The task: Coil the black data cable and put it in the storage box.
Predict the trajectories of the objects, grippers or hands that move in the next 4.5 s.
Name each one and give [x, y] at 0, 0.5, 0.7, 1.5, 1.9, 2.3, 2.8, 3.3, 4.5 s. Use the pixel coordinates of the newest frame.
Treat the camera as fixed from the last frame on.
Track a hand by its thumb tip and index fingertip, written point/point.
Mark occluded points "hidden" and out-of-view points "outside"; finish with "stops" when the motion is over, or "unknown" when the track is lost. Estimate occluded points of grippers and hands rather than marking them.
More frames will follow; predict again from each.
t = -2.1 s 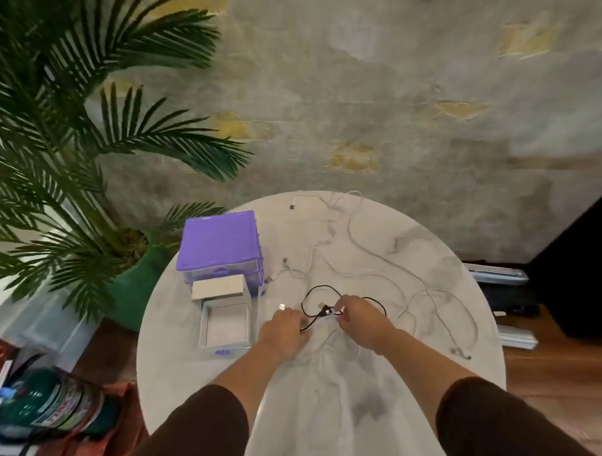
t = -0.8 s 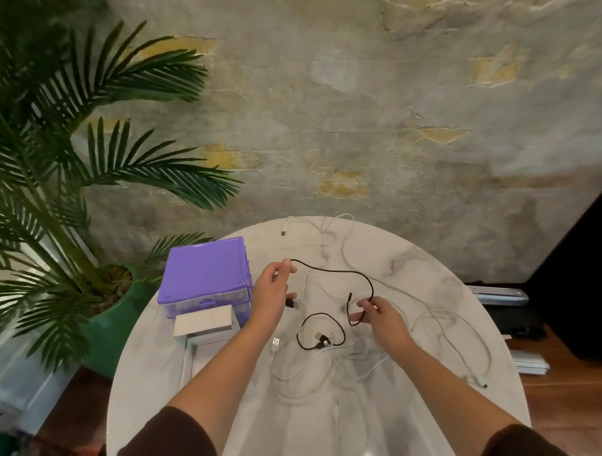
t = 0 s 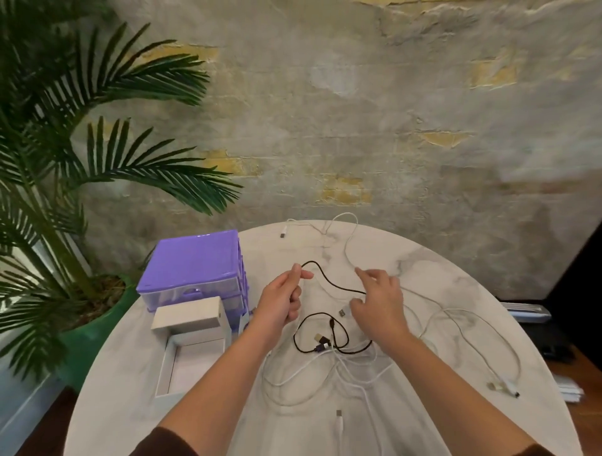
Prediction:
black data cable: [342, 289] [330, 294] [326, 306] [313, 315] [321, 311] [295, 287] [283, 319] [312, 322] [308, 331]
left hand: [299, 264]/[312, 277] [282, 284]/[292, 291] [282, 282]/[302, 282] [306, 308]/[323, 315] [303, 305]/[313, 326] [268, 293]/[286, 285] [272, 296]/[284, 282] [304, 312]/[324, 329] [299, 306]/[300, 334]
right hand: [356, 298]/[359, 266] [339, 295]/[340, 298] [332, 306]/[336, 311] [323, 312]/[314, 309] [333, 300]/[328, 293] [331, 307]/[326, 309] [293, 339]/[315, 361] [327, 306]/[315, 306] [309, 322]/[304, 321]

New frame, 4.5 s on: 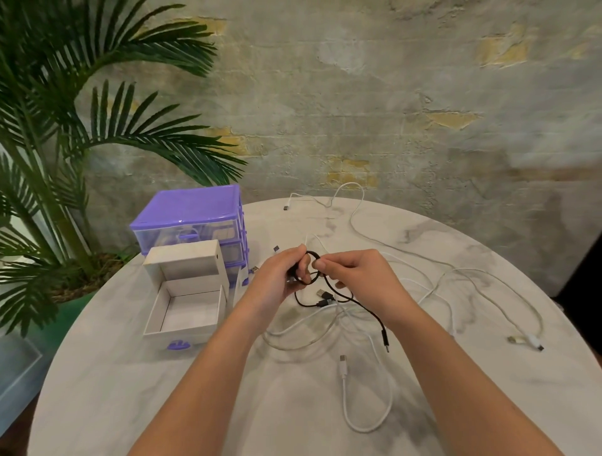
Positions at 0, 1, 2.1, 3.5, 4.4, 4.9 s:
black data cable: [311, 269] [325, 267] [318, 268] [319, 251] [297, 242] [294, 241]
left hand: [302, 245]/[303, 270] [312, 265]/[313, 257] [308, 260]/[317, 266] [304, 247]/[310, 243] [282, 237]/[288, 234] [280, 237]/[285, 234]
right hand: [314, 259]/[308, 259] [334, 259]/[330, 262] [326, 256]/[323, 259] [351, 243]/[347, 243] [335, 290]/[322, 272] [310, 281]/[310, 268]

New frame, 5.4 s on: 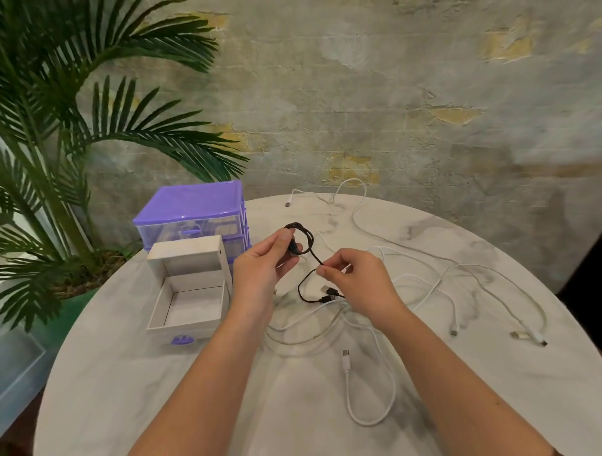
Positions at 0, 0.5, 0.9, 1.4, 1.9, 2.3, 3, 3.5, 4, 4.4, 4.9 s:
black data cable: [301, 241] [302, 242] [321, 258] [315, 251] [320, 257] [325, 254] [311, 244] [306, 242] [307, 249] [312, 253] [307, 267]
left hand: [287, 232]/[292, 230] [287, 234]/[295, 233] [316, 251]/[320, 251] [301, 238]/[306, 235] [309, 247]/[316, 246] [316, 248]/[321, 247] [299, 238]/[303, 236] [292, 237]/[300, 235] [292, 230]/[302, 249] [300, 248]/[306, 239] [299, 252]/[305, 258]
right hand: [319, 266]/[323, 270] [331, 257]/[330, 254] [343, 241]/[339, 236] [352, 258]/[335, 253] [351, 244]/[343, 239] [346, 244]/[335, 240] [324, 279]/[329, 237] [325, 285]/[311, 270] [325, 256]/[320, 261] [336, 243]/[330, 246] [332, 256]/[319, 249]

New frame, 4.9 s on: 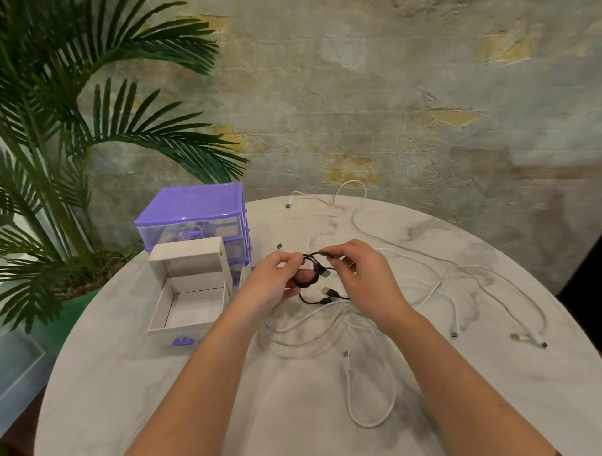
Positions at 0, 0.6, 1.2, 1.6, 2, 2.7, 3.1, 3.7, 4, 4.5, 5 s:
black data cable: [308, 269] [319, 268] [314, 270] [315, 264] [312, 262] [313, 261] [311, 259] [306, 260] [310, 259] [308, 259] [284, 263]
left hand: [300, 253]/[305, 259] [306, 265]/[306, 242] [303, 261]/[308, 238] [301, 259]/[305, 230] [297, 253]/[302, 227] [310, 253]/[313, 243] [304, 249]/[303, 236] [301, 254]/[300, 245] [305, 255]/[303, 243] [301, 256]/[300, 242] [278, 258]/[276, 244]
right hand: [333, 258]/[319, 251] [336, 256]/[330, 252] [320, 260]/[310, 259] [315, 288]/[322, 259] [323, 286]/[318, 266] [328, 268]/[322, 257] [320, 263]/[324, 261] [321, 266]/[321, 263] [328, 263]/[326, 260] [323, 259]/[320, 255] [298, 261]/[297, 255]

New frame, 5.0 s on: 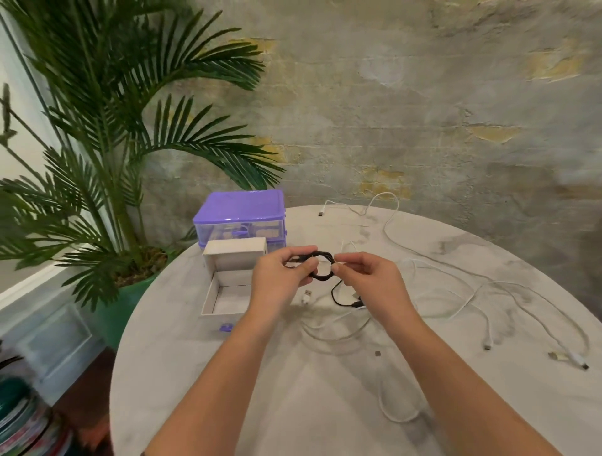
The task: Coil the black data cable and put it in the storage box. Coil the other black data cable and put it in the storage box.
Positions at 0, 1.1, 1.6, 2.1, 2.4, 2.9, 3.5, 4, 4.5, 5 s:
black data cable: [321, 265] [237, 289] [229, 294] [225, 298] [224, 294] stops
short black data cable: [346, 295] [346, 295] [346, 295] [346, 295] [346, 295] [346, 295] [362, 287] [353, 286] [346, 279] [331, 287]
left hand: [316, 260]/[314, 248] [208, 286]/[202, 275] [203, 287]/[203, 277] [199, 289]/[202, 277] [200, 289]/[202, 277] [296, 274]/[299, 271] [347, 299]/[355, 285] [343, 273]/[347, 271] [330, 262]/[344, 256] [315, 244]/[334, 247]
right hand: [334, 264]/[334, 259] [253, 273]/[256, 280] [239, 281]/[255, 284] [236, 290]/[242, 290] [232, 288]/[241, 292] [351, 284]/[346, 288] [373, 291]/[375, 289] [358, 280]/[359, 280] [361, 266]/[357, 269] [338, 292]/[326, 294]

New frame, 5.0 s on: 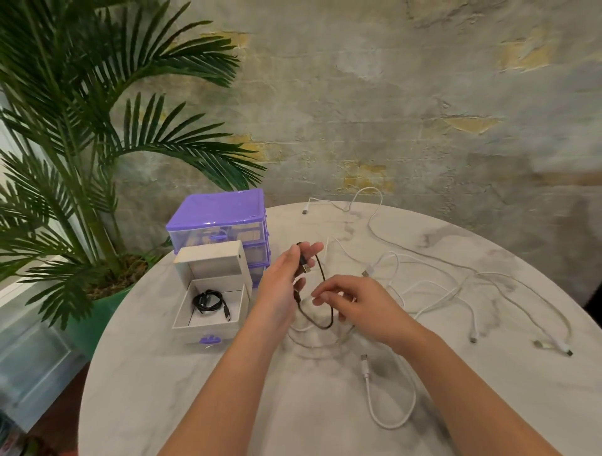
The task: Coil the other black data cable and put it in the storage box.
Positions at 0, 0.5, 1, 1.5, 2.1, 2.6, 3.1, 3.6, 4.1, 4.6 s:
short black data cable: [316, 290] [331, 271] [339, 271] [326, 281] [323, 283] [329, 285] [332, 284] [337, 280] [331, 279] [337, 281]
left hand: [298, 245]/[318, 247] [306, 258]/[323, 262] [316, 259]/[323, 276] [312, 250]/[328, 269] [314, 248]/[319, 275] [318, 257]/[327, 271] [322, 262]/[327, 265] [328, 271]/[332, 265] [325, 261]/[330, 264] [326, 266]/[337, 265]
right hand: [325, 293]/[312, 297] [329, 270]/[319, 267] [351, 251]/[359, 266] [338, 265]/[334, 260] [330, 266]/[325, 271] [335, 271]/[332, 272] [339, 267]/[335, 276] [342, 264]/[339, 269] [337, 265]/[333, 272] [343, 263]/[337, 264]

